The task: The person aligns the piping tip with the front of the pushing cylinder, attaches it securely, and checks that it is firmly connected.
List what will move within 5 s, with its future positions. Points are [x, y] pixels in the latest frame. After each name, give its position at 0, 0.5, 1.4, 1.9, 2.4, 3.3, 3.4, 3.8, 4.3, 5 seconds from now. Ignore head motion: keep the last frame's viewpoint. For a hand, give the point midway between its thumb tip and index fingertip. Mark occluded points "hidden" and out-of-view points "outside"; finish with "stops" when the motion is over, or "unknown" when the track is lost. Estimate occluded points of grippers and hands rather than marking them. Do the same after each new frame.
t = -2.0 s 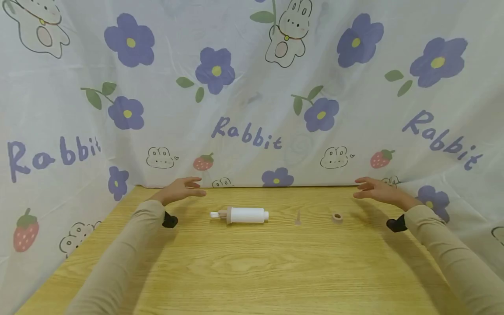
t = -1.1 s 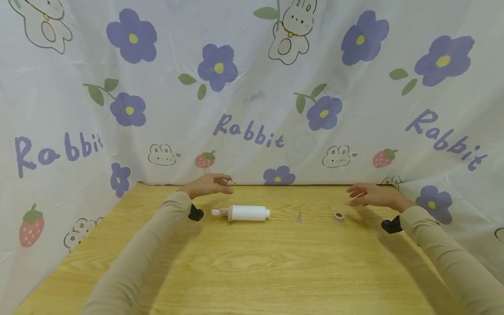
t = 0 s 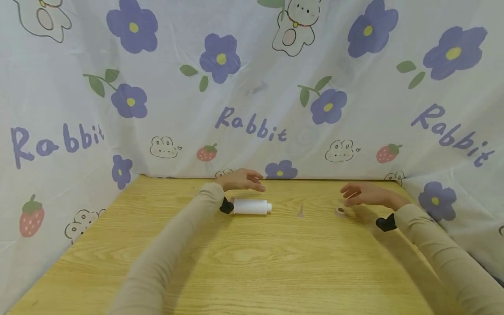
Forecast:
small translucent piping tip: [301, 212] [301, 212] [301, 212] [302, 211] [303, 213] [300, 200] [297, 196] [297, 195] [305, 184] [313, 183]
pink coupler ring: [340, 211] [340, 211] [340, 211] [340, 211] [341, 212] [341, 189] [341, 188] [337, 186] [332, 185] [324, 184]
left hand: [258, 183] [276, 188] [295, 203] [297, 210] [294, 215] [291, 199] [290, 194] [292, 192] [297, 182] [304, 180]
right hand: [333, 197] [330, 198] [329, 205] [328, 210] [329, 213] [328, 188] [329, 186] [326, 185] [320, 183] [314, 183]

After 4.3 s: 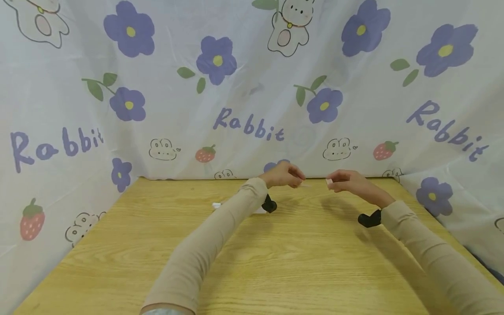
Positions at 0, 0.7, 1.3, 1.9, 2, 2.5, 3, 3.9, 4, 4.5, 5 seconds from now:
white piping syringe cylinder: [219, 206] [219, 206] [219, 206] [219, 206] [219, 206] [219, 206] [219, 206] [219, 206] [219, 206] [219, 206] [254, 206]
pink coupler ring: [329, 183] [322, 182] [318, 183] [317, 183] [317, 183] [322, 182] [323, 183] stops
left hand: [295, 181] [302, 179] [307, 179] [309, 181] [310, 180] [296, 178] [277, 179] [242, 186] [239, 187] [234, 199] [235, 207]
right hand: [318, 182] [312, 182] [308, 181] [307, 182] [308, 182] [311, 180] [314, 180] [312, 182] stops

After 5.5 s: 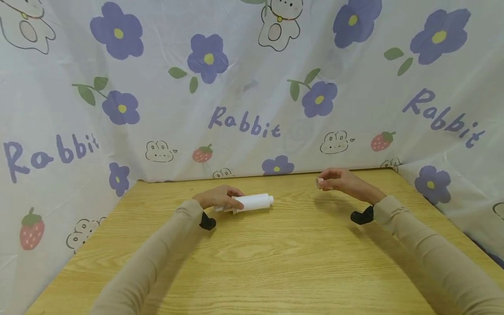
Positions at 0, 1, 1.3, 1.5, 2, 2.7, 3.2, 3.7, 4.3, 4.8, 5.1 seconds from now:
white piping syringe cylinder: [250, 203] [268, 185] [271, 185] [271, 184] stops
pink coupler ring: [320, 183] [300, 183] [297, 184] [297, 184] [300, 184] stops
left hand: [238, 201] [255, 185] [259, 186] [260, 185] [262, 185] stops
right hand: [310, 182] [291, 182] [288, 183] [288, 182] [289, 178] [291, 181] [292, 179] [294, 177] [292, 180] [296, 173] [293, 182]

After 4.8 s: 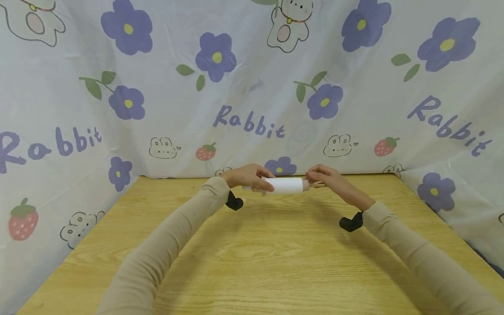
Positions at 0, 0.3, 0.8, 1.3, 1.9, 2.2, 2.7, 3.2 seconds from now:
white piping syringe cylinder: [282, 186] [281, 185] [282, 187] [283, 186] [283, 187] [283, 192] [282, 191] [280, 199]
pink coupler ring: [306, 185] [306, 186] [305, 187] [307, 186] [307, 187] [306, 191] [306, 191] [304, 199]
left hand: [268, 185] [267, 186] [268, 186] [269, 186] [264, 186] [258, 190] [254, 190] [253, 198]
right hand: [299, 174] [297, 183] [295, 181] [296, 186] [296, 187] [296, 189] [295, 190] [293, 197]

